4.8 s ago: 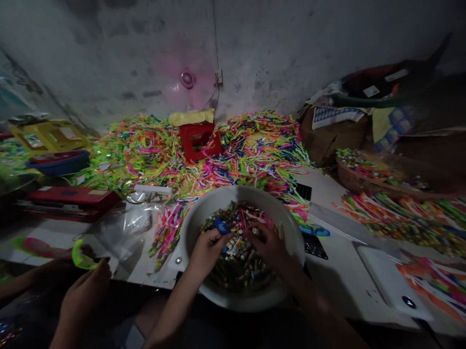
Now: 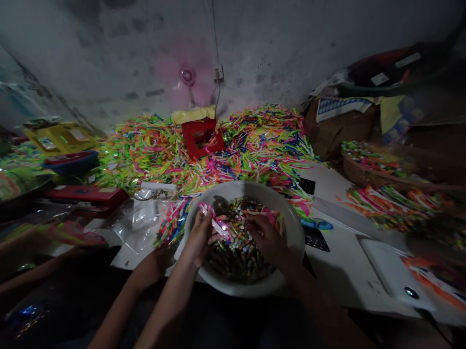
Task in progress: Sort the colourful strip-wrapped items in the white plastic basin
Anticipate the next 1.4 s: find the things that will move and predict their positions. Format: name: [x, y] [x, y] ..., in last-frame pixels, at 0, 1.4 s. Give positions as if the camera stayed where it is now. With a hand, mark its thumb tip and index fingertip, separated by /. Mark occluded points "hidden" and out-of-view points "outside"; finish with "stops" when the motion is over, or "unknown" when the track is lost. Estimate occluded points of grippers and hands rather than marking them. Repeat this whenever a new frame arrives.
right hand: [248, 225]/[243, 220] [237, 242]/[236, 246]

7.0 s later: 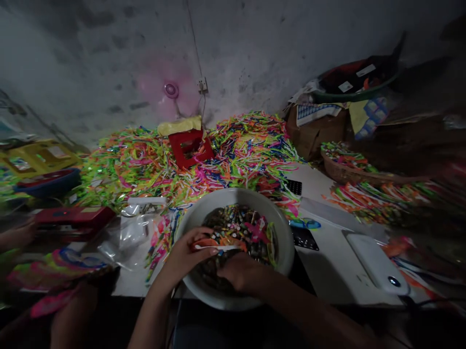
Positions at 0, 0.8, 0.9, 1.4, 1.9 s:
orange and white strip-wrapped item: [221, 246] [209, 230] [203, 227] [209, 247] [198, 226]
left hand: [212, 247]/[211, 235] [198, 225]/[201, 224] [193, 224]/[197, 228] [204, 225]/[201, 235] [206, 227]/[208, 223]
right hand: [224, 287]/[221, 287] [231, 234]/[235, 234] [231, 236]/[232, 227] [223, 243]/[226, 249] [229, 233]/[229, 234]

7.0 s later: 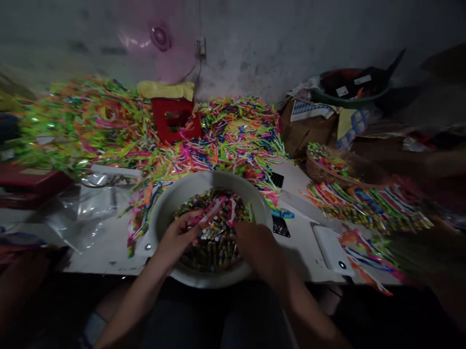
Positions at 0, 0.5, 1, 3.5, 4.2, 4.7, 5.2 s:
pink and white strip-wrapped item: [208, 214] [193, 228] [187, 213] [181, 213] hidden hidden hidden
pink and white strip-wrapped item: [232, 210] [232, 210] [232, 210] [232, 210] [232, 210] [209, 207] [188, 204]
left hand: [206, 224]/[204, 215] [190, 211]/[195, 213] [167, 222]/[173, 218] [184, 213]/[186, 207] [199, 196]/[201, 187] unknown
right hand: [231, 243]/[230, 240] [231, 236]/[227, 232] [209, 237]/[212, 233] [202, 227]/[198, 231] [224, 257]/[216, 257] [218, 243]/[211, 241] [215, 223]/[210, 224]

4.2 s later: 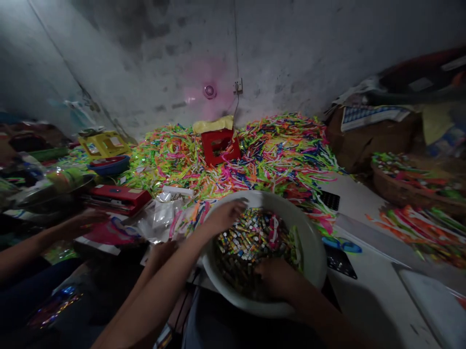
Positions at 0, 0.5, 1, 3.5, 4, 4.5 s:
pink and white strip-wrapped item: [274, 231] [250, 226] [231, 222] [249, 240] [239, 234] [229, 227]
right hand: [265, 284]/[257, 282] [258, 267]/[252, 263] [255, 245]/[250, 245] [261, 237]/[264, 234] [254, 242]/[252, 245] [250, 248]/[247, 249]

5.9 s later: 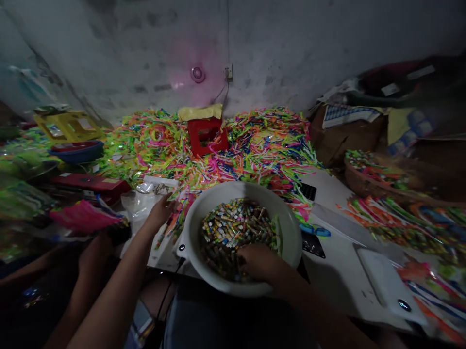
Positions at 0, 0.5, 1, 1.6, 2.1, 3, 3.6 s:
green and white strip-wrapped item: [277, 233] [255, 221] [235, 211] [216, 220] [215, 222] [213, 220] hidden
right hand: [243, 270]/[241, 264] [239, 267]/[231, 262] [239, 235]/[239, 233] [240, 231]/[239, 236] [238, 235]/[234, 230] [241, 230]/[240, 232] [288, 224]/[282, 225]

